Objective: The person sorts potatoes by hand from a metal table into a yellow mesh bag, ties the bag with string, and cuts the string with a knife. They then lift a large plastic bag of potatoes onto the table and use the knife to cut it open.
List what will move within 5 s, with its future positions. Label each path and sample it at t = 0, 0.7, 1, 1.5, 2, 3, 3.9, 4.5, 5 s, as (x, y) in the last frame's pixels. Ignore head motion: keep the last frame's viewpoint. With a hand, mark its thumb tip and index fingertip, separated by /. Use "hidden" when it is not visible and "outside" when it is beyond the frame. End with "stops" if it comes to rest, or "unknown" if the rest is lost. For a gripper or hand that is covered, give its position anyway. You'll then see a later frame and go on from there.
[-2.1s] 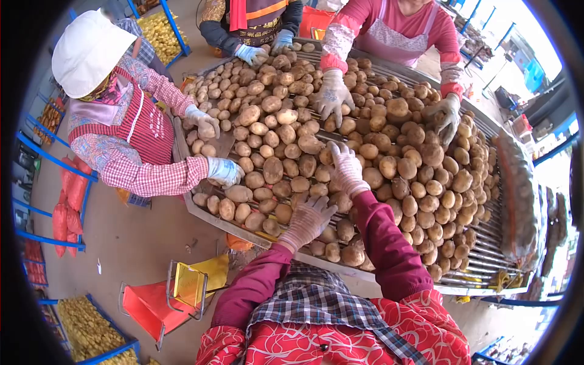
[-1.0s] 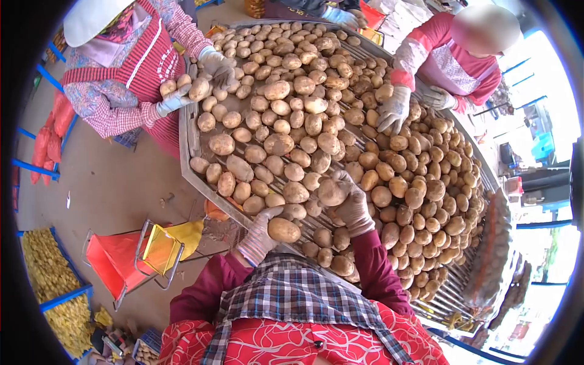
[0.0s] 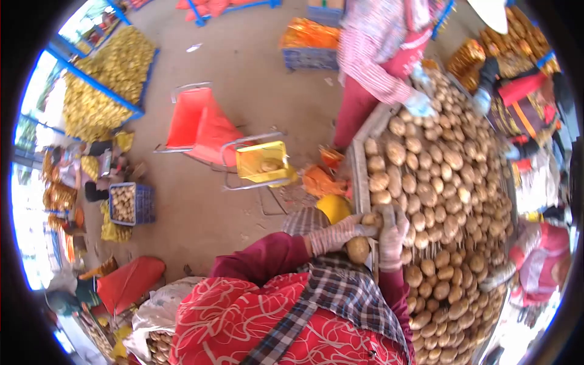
smooth oval potato: (358, 249) (264, 171) hidden hidden hidden hidden hidden hidden hidden
round brown potato: (371, 222) (271, 166) hidden hidden hidden hidden hidden hidden hidden
large rough potato: hidden hidden hidden hidden hidden (406, 274) (395, 261) (405, 275) (420, 295)
round brown potato: hidden hidden hidden hidden hidden (431, 259) outside hidden hidden
left hand: (377, 229)/(384, 219) (248, 164)/(262, 167) (317, 160)/(322, 161) (410, 286)/(423, 283) (413, 256)/(434, 247) (429, 253)/(426, 258) (412, 254)/(409, 261) (422, 275)/(413, 281) (430, 283)/(435, 280)
right hand: (385, 208)/(381, 209) (406, 261)/(398, 261) (457, 305)/(460, 304) (435, 284)/(445, 282) (443, 260)/(458, 254) (448, 251)/(442, 246) outside outside (420, 291)/(430, 287)

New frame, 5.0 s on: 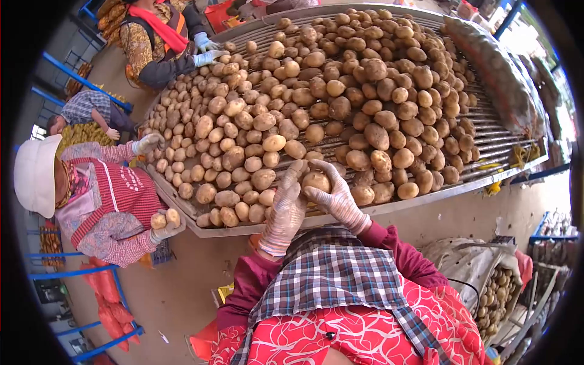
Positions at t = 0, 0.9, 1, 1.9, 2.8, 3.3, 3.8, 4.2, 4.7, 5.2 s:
large rough potato: (316, 184) (242, 246) (235, 265) hidden hidden hidden hidden hidden hidden hidden
pale oval potato: hidden hidden hidden hidden (357, 130) (357, 142) (349, 157) (348, 177) (286, 234) (237, 303)
smooth tan potato: hidden hidden hidden hidden hidden hidden (407, 112) (392, 140) (275, 203) (237, 293)
left hand: (293, 183)/(300, 163) (252, 248)/(234, 239) (241, 264)/(227, 262) (343, 190)/(344, 175) (316, 155)/(321, 139) (338, 176)/(338, 159) (359, 146)/(361, 141) (342, 152)/(354, 148) (249, 212)/(284, 196) (225, 306)/(230, 299)
right hand: (307, 190)/(311, 165) (291, 158)/(288, 141) (292, 160)/(287, 142) (426, 125)/(439, 116) (354, 147)/(372, 128) (392, 122)/(393, 98) (404, 119)/(418, 91) (395, 134)/(390, 120) (317, 150)/(307, 154) (331, 151)/(324, 154)

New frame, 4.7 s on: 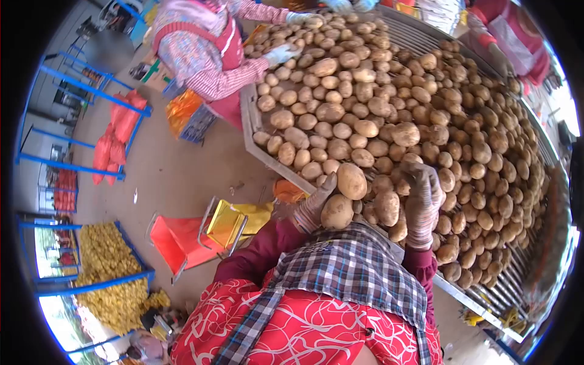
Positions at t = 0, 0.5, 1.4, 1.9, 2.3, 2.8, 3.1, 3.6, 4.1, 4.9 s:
pale oval potato: (337, 213) (226, 224) hidden hidden hidden hidden hidden hidden hidden hidden
smooth tan potato: (351, 181) (233, 217) hidden hidden hidden hidden hidden hidden hidden hidden
large oblong potato: (387, 206) (387, 206) (396, 182) (397, 207) (406, 196) (353, 196) (253, 216) hidden hidden hidden
left hand: (327, 170)/(361, 182) (214, 219)/(223, 217) (403, 170)/(408, 167) (407, 172)/(419, 180) (416, 156)/(416, 141) (356, 198)/(358, 180) (240, 211)/(245, 210) (231, 203)/(239, 201) (336, 194)/(339, 191) (496, 231)/(496, 233)
right hand: (422, 173)/(411, 169) (420, 181)/(412, 177) (408, 231)/(423, 220) (415, 187)/(417, 171) (411, 190)/(407, 172) (399, 177)/(391, 179) (407, 185)/(397, 188) (432, 192)/(418, 192) (495, 255)/(498, 251) (534, 223)/(541, 221)

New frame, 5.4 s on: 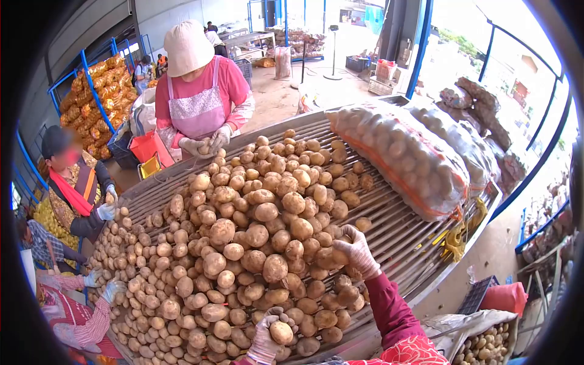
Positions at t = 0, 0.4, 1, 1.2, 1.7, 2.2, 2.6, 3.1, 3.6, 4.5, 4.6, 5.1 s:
pale oval potato: (281, 332) (261, 364) outside outside outside hidden hidden hidden hidden hidden hidden hidden
smooth tan potato: (342, 253) (262, 347) outside outside outside hidden hidden hidden hidden hidden hidden hidden
left hand: (272, 316)/(279, 310) (245, 339)/(273, 338) outside outside outside outside outside outside outside outside outside outside
right hand: (334, 243)/(336, 237) (262, 316)/(256, 309) (210, 356)/(197, 344) (186, 349)/(185, 346) outside (158, 359)/(150, 345) (180, 358)/(170, 352) outside outside outside outside unknown

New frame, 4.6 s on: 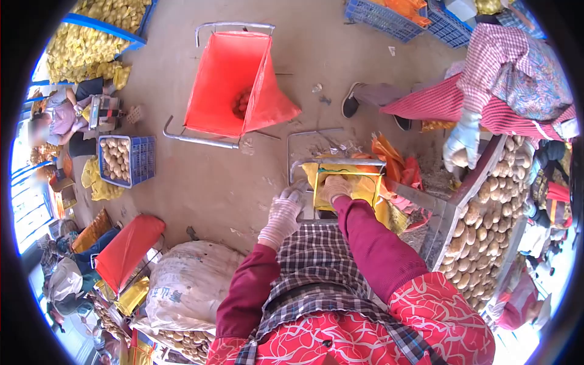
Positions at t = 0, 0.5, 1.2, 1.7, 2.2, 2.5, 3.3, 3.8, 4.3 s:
yellow mesh bag: (348, 187) (347, 187) (347, 187) (347, 187) (347, 187) (345, 187) (341, 205) (419, 159) (419, 159)
metal bag stand: (336, 190) (338, 189) (338, 189) (338, 189) (338, 189) (336, 189) (323, 186) (336, 189) (332, 190)
left hand: (300, 217)/(304, 204) (358, 215)/(349, 182) (374, 209)/(373, 200) (371, 226)/(373, 209) (366, 216)/(367, 212) (298, 223)/(298, 208) (300, 257)/(296, 259) (302, 247)/(300, 251) (300, 244)/(301, 246)
right hand: (323, 185)/(330, 180) (370, 197)/(357, 186) (386, 213)/(379, 201) (386, 221)/(378, 210) (380, 219)/(371, 210) (373, 206)/(373, 198) (369, 205)/(372, 197) (395, 233)/(392, 230) (377, 236)/(383, 233)

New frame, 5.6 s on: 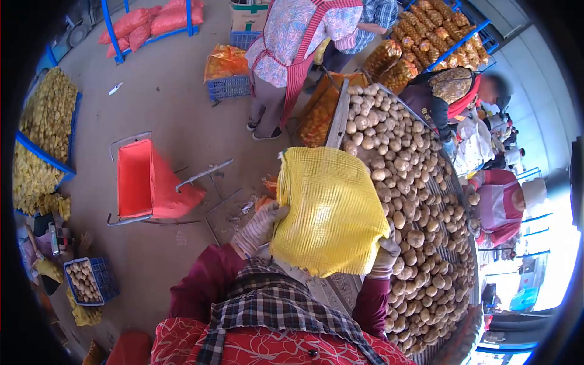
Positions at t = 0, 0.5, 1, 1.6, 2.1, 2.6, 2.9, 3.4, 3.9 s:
yellow mesh bag: (327, 212) (262, 198) (229, 215) (211, 196) (226, 199) (206, 203) (221, 209) (222, 196) (212, 180)
metal bag stand: (224, 205) (224, 205) (224, 205) (224, 205) (224, 205) (224, 205) (224, 205) (213, 193) (211, 186)
left hand: (281, 206)/(293, 203) (276, 217)/(272, 206) (227, 201)/(232, 200) (235, 203)/(234, 199) (201, 216)/(200, 209) (203, 212)/(204, 210) (199, 216)/(199, 213) (188, 194)/(172, 184) (185, 193)/(182, 181)
right hand: (383, 242)/(385, 228) (276, 196)/(277, 195) (266, 213)/(262, 216) (234, 195)/(227, 175) (257, 208)/(255, 200) (224, 208)/(228, 202) (259, 215)/(256, 213) (248, 189)/(249, 190) (238, 165)/(239, 165)

